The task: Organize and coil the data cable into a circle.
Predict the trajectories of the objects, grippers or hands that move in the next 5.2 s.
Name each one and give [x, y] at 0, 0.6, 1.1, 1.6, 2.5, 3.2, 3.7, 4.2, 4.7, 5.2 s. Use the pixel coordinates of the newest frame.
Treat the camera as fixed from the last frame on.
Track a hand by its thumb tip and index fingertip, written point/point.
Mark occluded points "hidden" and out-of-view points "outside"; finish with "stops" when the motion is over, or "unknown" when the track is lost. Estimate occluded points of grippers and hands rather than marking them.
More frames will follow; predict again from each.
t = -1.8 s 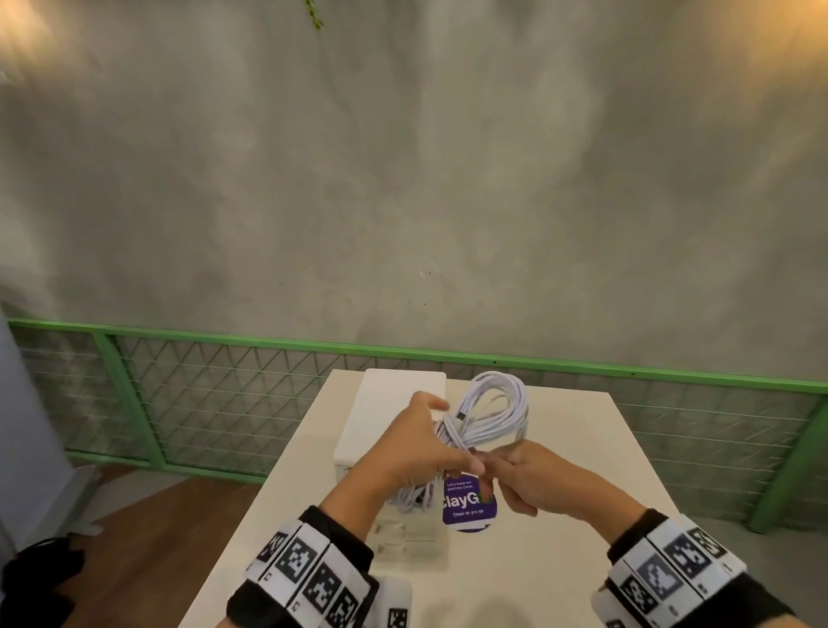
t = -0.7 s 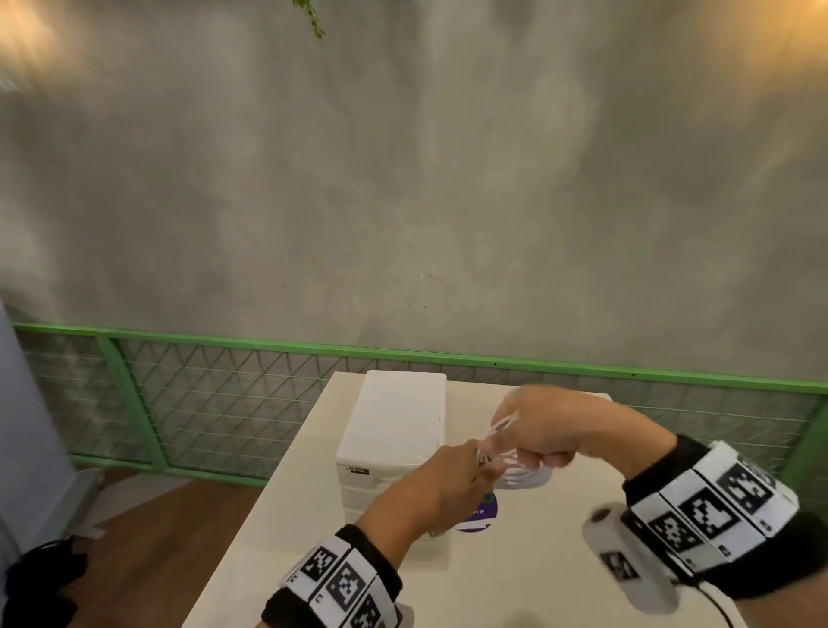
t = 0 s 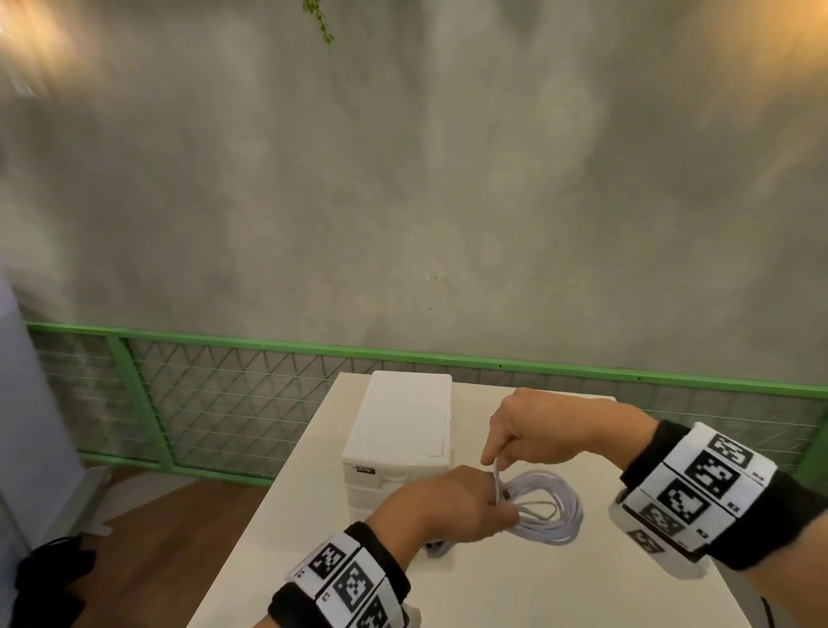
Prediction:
white coiled data cable: [515, 509] [540, 467] [505, 432] [500, 440] [503, 448] [491, 439] [495, 432] [492, 441] [478, 439] [476, 457]
left hand: [513, 506]/[492, 525] [537, 471]/[535, 428] [523, 428]/[510, 427] [521, 443]/[504, 423] [501, 442]/[495, 446] [497, 421]/[485, 431] [492, 390]/[503, 410] [494, 400]/[500, 430] [477, 398]/[482, 420] [492, 411]/[488, 440]
right hand: [490, 458]/[473, 459] [511, 446]/[511, 455] [513, 444]/[506, 437] [541, 452]/[508, 429] [529, 427]/[507, 436] [537, 406]/[503, 426] [502, 419]/[509, 404] [503, 436]/[507, 422] [491, 413]/[485, 410] [479, 444]/[483, 424]

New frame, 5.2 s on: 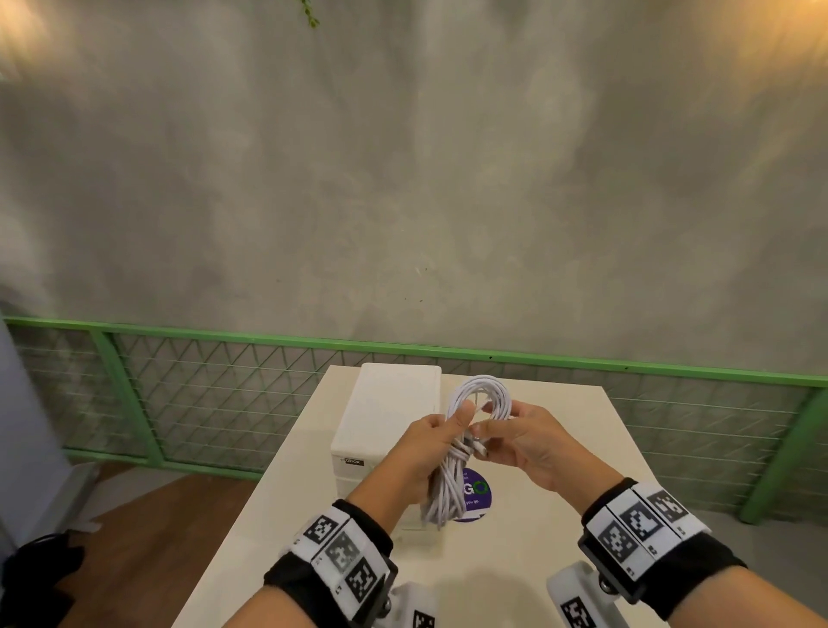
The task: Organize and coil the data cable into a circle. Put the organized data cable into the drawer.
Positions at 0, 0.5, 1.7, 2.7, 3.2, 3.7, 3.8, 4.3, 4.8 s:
white coiled data cable: [463, 447] [484, 514] [479, 597] [466, 564] [466, 564] [466, 564] [466, 564] [478, 579] [410, 528]
translucent plastic drawer: [411, 535] [411, 535] [411, 535] [377, 508] [381, 519] [371, 565] stops
left hand: [479, 401]/[476, 430] [487, 503]/[491, 515] [486, 601]/[483, 596] [397, 428]/[394, 408] [381, 453]/[390, 436] stops
right hand: [467, 434]/[471, 415] [500, 498]/[501, 487] [488, 572]/[500, 588] [396, 539]/[388, 512] [382, 568]/[378, 545] outside [422, 594]/[430, 566] [464, 604]/[495, 572] [429, 571]/[428, 530]

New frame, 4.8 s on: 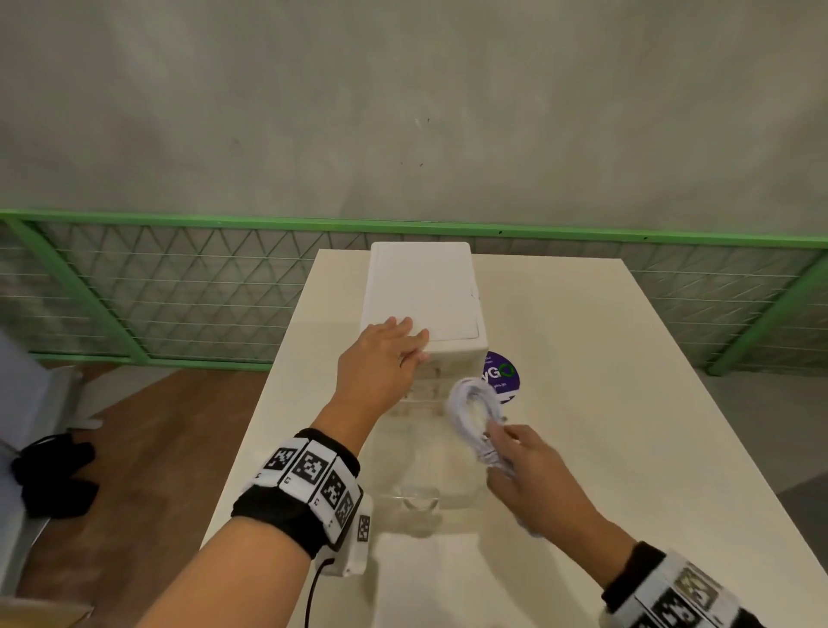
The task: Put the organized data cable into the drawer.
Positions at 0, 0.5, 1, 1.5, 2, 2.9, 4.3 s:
white coiled data cable: [485, 438] [424, 441] [402, 419] [432, 419] [432, 419] hidden hidden
translucent plastic drawer: [420, 466] [420, 466] [420, 466] [420, 466] [421, 432] [423, 415] [420, 416]
left hand: [421, 345]/[428, 328] [423, 345]/[430, 328] [421, 345]/[431, 329] [436, 352]/[424, 315] stops
right hand: [490, 468]/[479, 425] [436, 453]/[444, 456] [426, 439]/[413, 406] [454, 451]/[470, 383] [430, 460]/[485, 375] [438, 412]/[451, 387] [443, 405]/[461, 384]

